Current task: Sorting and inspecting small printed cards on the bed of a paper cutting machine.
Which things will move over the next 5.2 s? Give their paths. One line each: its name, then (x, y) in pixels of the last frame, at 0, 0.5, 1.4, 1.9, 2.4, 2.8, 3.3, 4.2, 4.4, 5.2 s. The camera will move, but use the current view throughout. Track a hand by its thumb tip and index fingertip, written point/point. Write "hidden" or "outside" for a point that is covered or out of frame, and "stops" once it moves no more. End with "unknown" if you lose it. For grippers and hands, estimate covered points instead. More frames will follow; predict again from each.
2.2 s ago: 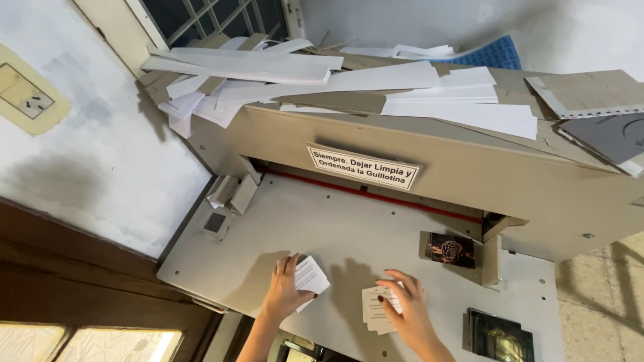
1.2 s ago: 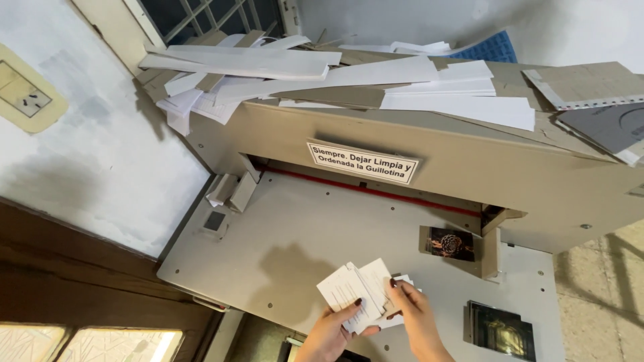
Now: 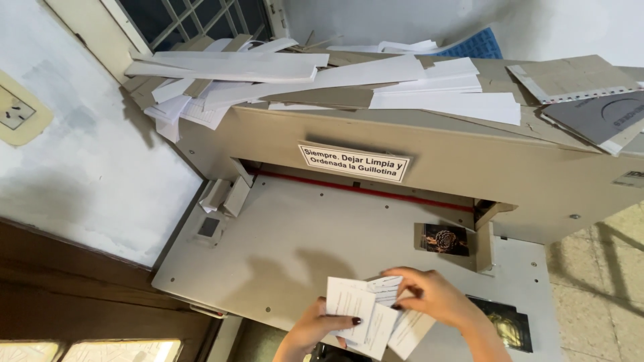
stack of white printed cards: (353, 312) (353, 294) (340, 294) (366, 302) (339, 289) (351, 293) (342, 297) (347, 293) (345, 293) (350, 298)
left hand: (358, 324)/(364, 315) (364, 307)/(365, 299) (354, 303)/(355, 290) (378, 308)/(384, 293) (350, 291)/(347, 276) (357, 284)/(366, 286) (355, 296)/(352, 285) (361, 291)/(357, 281) (353, 290)/(357, 282) (357, 297)/(353, 287)
right hand: (399, 302)/(382, 273) (390, 297)/(385, 287) (416, 324)/(413, 323) (392, 299)/(392, 291) (410, 302)/(421, 294) (399, 294)/(395, 286) (391, 289)/(380, 276) (375, 307)/(378, 299) (391, 293)/(391, 286) (386, 297)/(382, 289)

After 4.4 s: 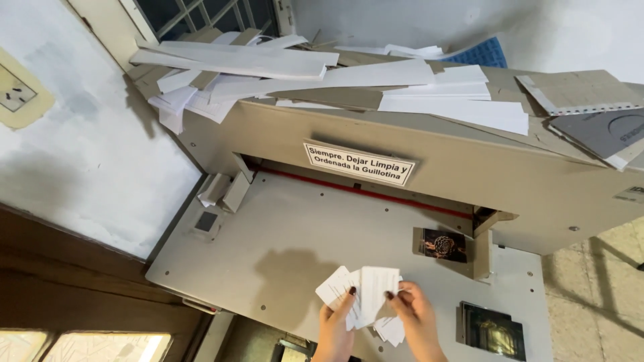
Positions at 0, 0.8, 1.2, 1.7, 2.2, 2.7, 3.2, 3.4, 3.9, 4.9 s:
stack of white printed cards: (342, 293) (347, 298) (342, 292) (363, 282) (352, 278) (338, 288) (347, 287) (344, 288) (359, 289) (367, 292)
left hand: (351, 291)/(355, 283) (354, 297)/(350, 288) (350, 291)/(346, 281) (374, 283)/(371, 275) (359, 274)/(356, 266) (345, 283)/(348, 278) (344, 275)/(360, 275) (351, 283)/(353, 277) (358, 275)/(367, 287) (377, 289)/(374, 279)
right hand: (388, 296)/(389, 289) (383, 299)/(378, 291) (388, 289)/(384, 283) (394, 294)/(391, 282) (398, 300)/(395, 286) (390, 294)/(379, 287) (413, 282)/(400, 271) (395, 297)/(384, 292) (396, 297)/(390, 283) (404, 306)/(407, 292)

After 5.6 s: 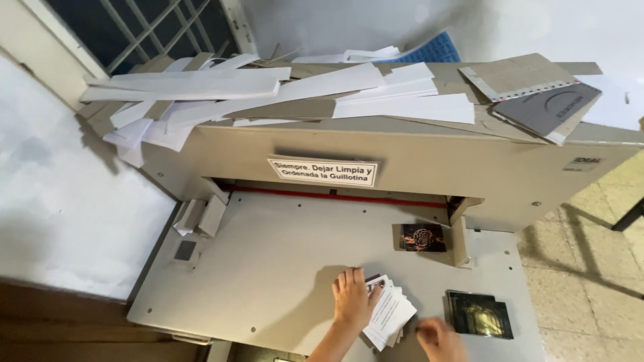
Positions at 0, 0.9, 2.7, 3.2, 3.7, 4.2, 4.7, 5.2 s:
stack of white printed cards: (384, 311) (388, 309) (407, 354) (388, 338) (378, 307) (370, 311) (367, 296) (404, 289)
left hand: (381, 283)/(363, 273) (385, 325)/(373, 301) (397, 347)/(404, 327) (336, 314)/(352, 305) (339, 331)/(343, 302) (379, 327)/(366, 277) (364, 273)/(373, 272) (414, 300)/(416, 263)
right hand: (416, 332)/(418, 326) (397, 339)/(391, 346) unknown

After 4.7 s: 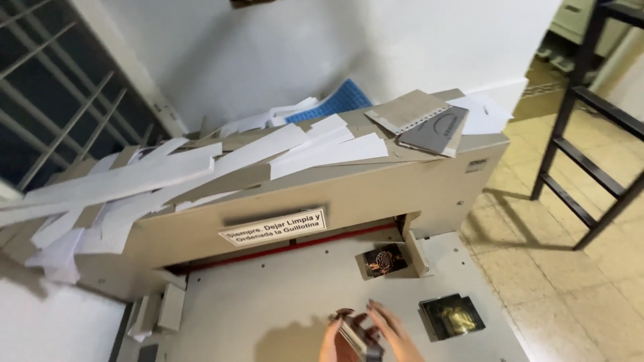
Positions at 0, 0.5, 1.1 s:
stack of white printed cards: (356, 339) (385, 320) (387, 306)
left hand: (346, 316)/(355, 313) (397, 328)/(389, 291) (413, 310)/(384, 279)
right hand: outside/(366, 310) (385, 354)/(369, 288) (399, 308)/(382, 312)

